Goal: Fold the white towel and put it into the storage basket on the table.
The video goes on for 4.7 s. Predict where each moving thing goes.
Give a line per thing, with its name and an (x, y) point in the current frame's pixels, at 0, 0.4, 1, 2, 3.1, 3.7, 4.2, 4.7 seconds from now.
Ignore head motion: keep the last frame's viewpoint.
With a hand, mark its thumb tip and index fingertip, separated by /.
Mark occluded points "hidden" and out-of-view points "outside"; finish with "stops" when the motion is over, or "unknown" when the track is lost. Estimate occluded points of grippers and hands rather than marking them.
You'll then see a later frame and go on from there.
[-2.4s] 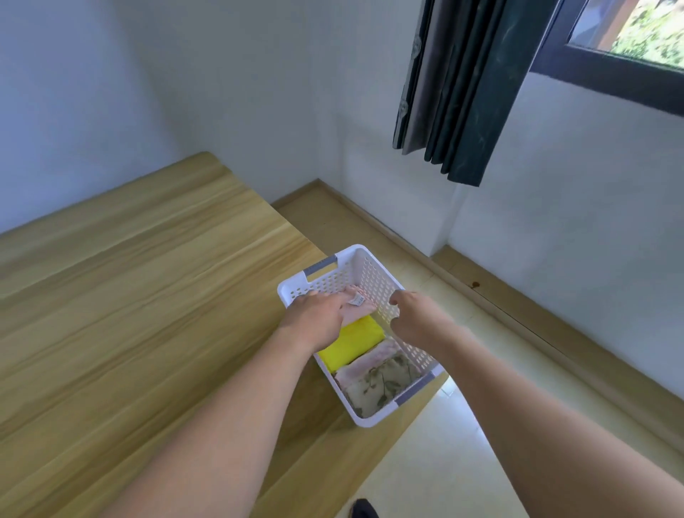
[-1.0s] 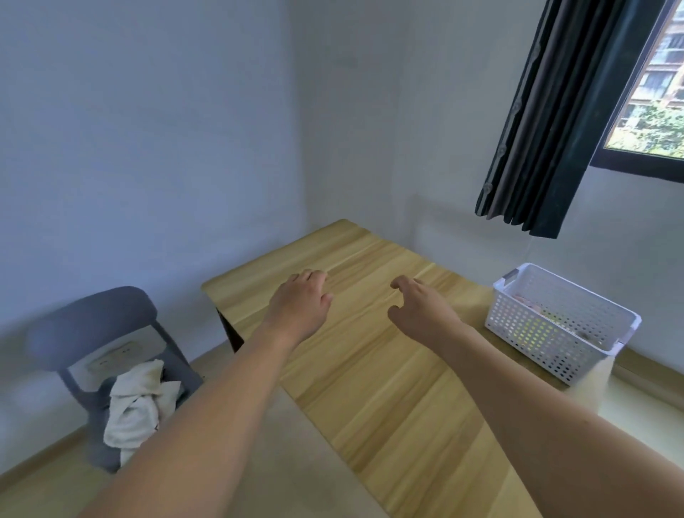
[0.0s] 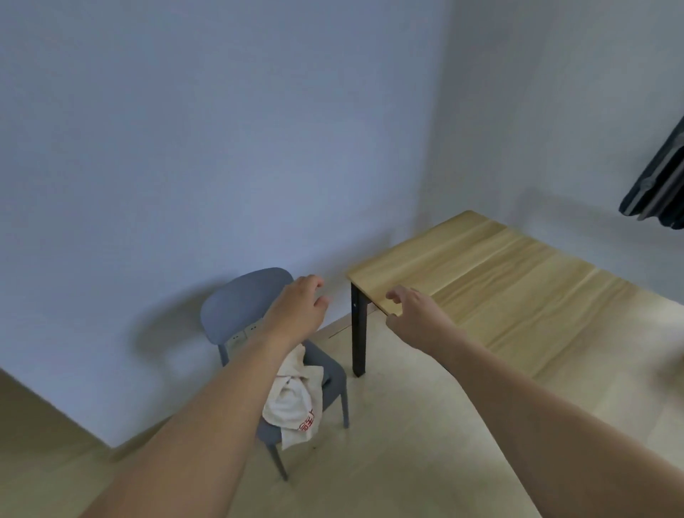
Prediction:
white towel with red lettering: (294, 397) (294, 397) (294, 397) (264, 403) (266, 411) (267, 411) (220, 433) (150, 456)
left hand: (324, 291)/(321, 277) (244, 300)/(248, 293) (261, 314)/(266, 313) (265, 356)/(269, 354) (263, 411)/(263, 417) (261, 418)/(260, 416) (223, 368)/(221, 372) (131, 335)/(115, 341)
right hand: (392, 313)/(388, 291) (312, 319)/(316, 302) (291, 342)/(295, 333) (279, 384)/(278, 384) (276, 424)/(276, 419) (287, 401)/(284, 398) (258, 386)/(263, 386) (190, 362)/(208, 366)

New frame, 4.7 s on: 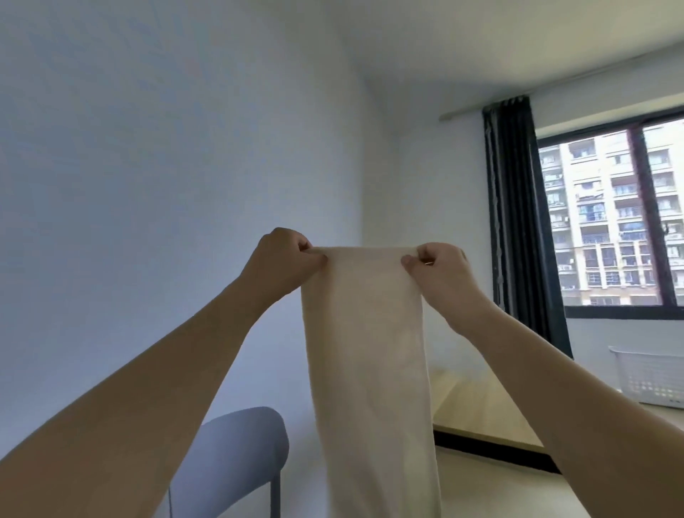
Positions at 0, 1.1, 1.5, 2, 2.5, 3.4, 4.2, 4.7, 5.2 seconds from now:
white towel with red lettering: (372, 406) (326, 372) (315, 356) (317, 459) outside outside outside outside outside
left hand: (315, 261)/(300, 263) (298, 272)/(298, 280) (286, 245)/(291, 243) (284, 349)/(290, 347) outside outside outside outside outside
right hand: (406, 257)/(412, 276) (364, 289)/(367, 291) (355, 255)/(354, 253) (361, 372)/(356, 373) outside outside outside outside outside

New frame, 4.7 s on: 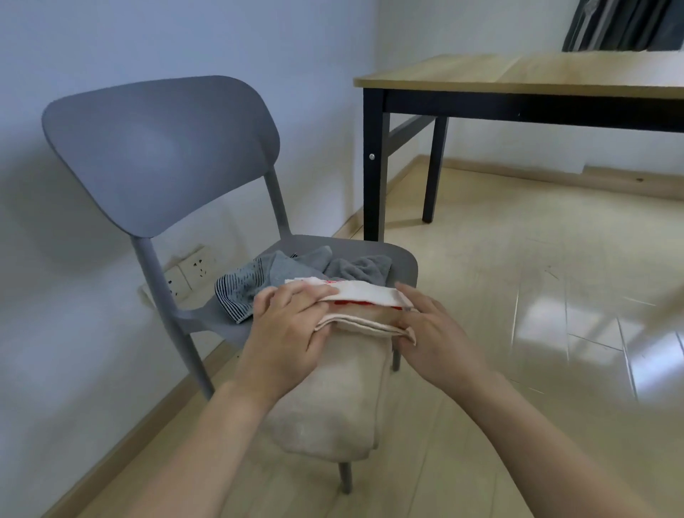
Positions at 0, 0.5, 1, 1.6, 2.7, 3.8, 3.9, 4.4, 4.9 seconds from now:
white towel with red lettering: (337, 376) (335, 373) (328, 353) (362, 189) (393, 245) (292, 150) (285, 82) (321, 351) (317, 311)
left hand: (328, 324)/(335, 315) (323, 303)/(329, 290) (267, 256)/(278, 254) (267, 89)/(239, 83) (288, 124)/(375, 106) outside outside (281, 432)/(288, 419) (275, 271)/(273, 269)
right hand: (399, 331)/(387, 327) (399, 315)/(394, 310) (384, 260)/(381, 262) (461, 81)/(476, 59) (454, 26)/(472, 9) outside outside (394, 409)/(387, 385) (341, 265)/(341, 259)

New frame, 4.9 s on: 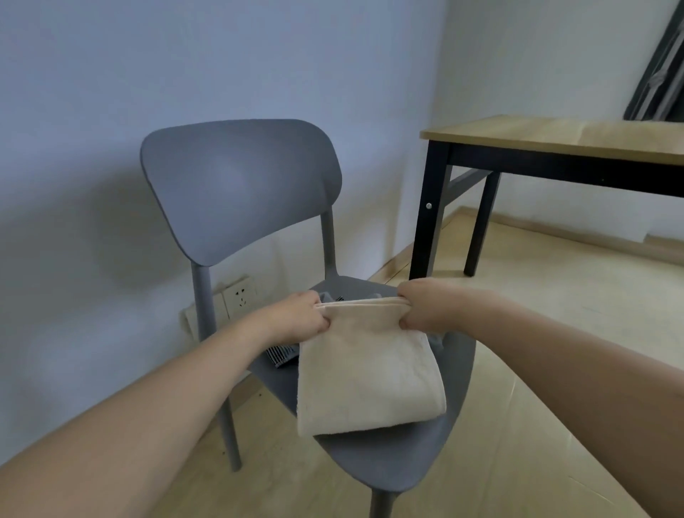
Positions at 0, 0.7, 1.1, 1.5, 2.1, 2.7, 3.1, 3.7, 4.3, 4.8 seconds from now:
white towel with red lettering: (369, 368) (384, 259) (388, 397) (383, 379) (398, 412) (395, 414) (395, 408) (390, 374) (392, 362) (424, 297)
left hand: (329, 318)/(325, 315) (341, 240)/(332, 225) (334, 436)/(346, 402) (354, 366)/(344, 368) (344, 462)/(364, 436) (343, 452)/(403, 443) (359, 420)/(370, 410) (372, 353)/(358, 363) (360, 310)/(358, 333) (392, 242)/(391, 266)
right hand: (400, 320)/(400, 312) (429, 252)/(430, 236) (438, 444)/(414, 415) (411, 381)/(402, 364) (426, 350)/(437, 353) (422, 354)/(421, 370) (433, 399)/(432, 351) (411, 352)/(427, 348) (447, 319)/(431, 317) (455, 278)/(452, 288)

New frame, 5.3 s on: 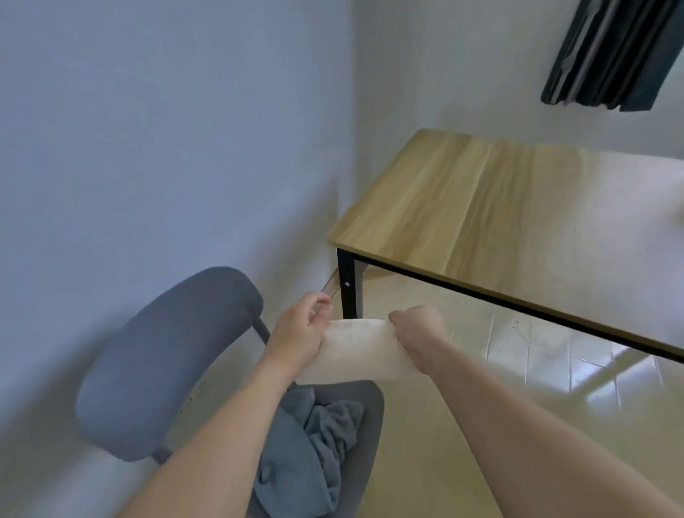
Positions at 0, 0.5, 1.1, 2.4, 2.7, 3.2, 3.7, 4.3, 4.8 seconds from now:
white towel with red lettering: (358, 350) outside outside outside outside outside outside outside outside
left hand: (330, 303)/(336, 302) (570, 182)/(551, 232) outside outside outside outside outside outside outside
right hand: (398, 323)/(398, 328) (645, 162)/(604, 246) outside outside outside outside outside outside outside

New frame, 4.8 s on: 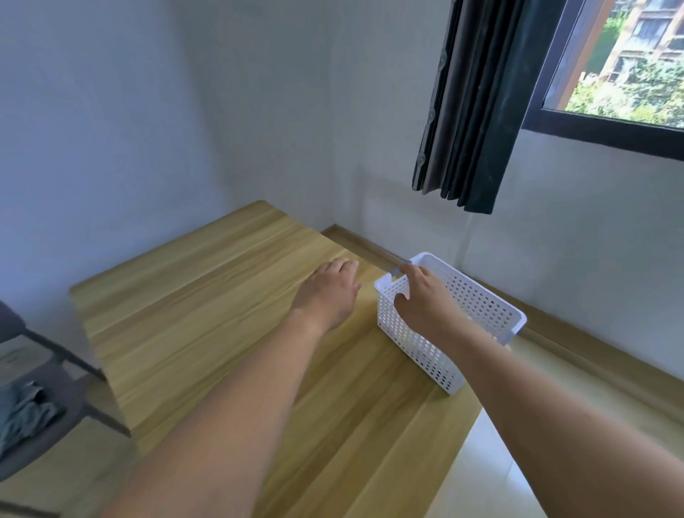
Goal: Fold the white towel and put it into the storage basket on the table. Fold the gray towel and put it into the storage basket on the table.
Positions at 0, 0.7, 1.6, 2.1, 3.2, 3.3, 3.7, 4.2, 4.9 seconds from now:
gray towel with striped border: (24, 414) (24, 414) (24, 414) (24, 414) (14, 429) (23, 429) (4, 431) outside outside
left hand: (357, 278)/(352, 256) (78, 324)/(94, 287) outside outside outside outside outside outside outside
right hand: (402, 294)/(397, 272) (147, 363)/(171, 316) outside outside (16, 394)/(27, 390) (25, 393)/(31, 393) (4, 408)/(14, 404) outside outside

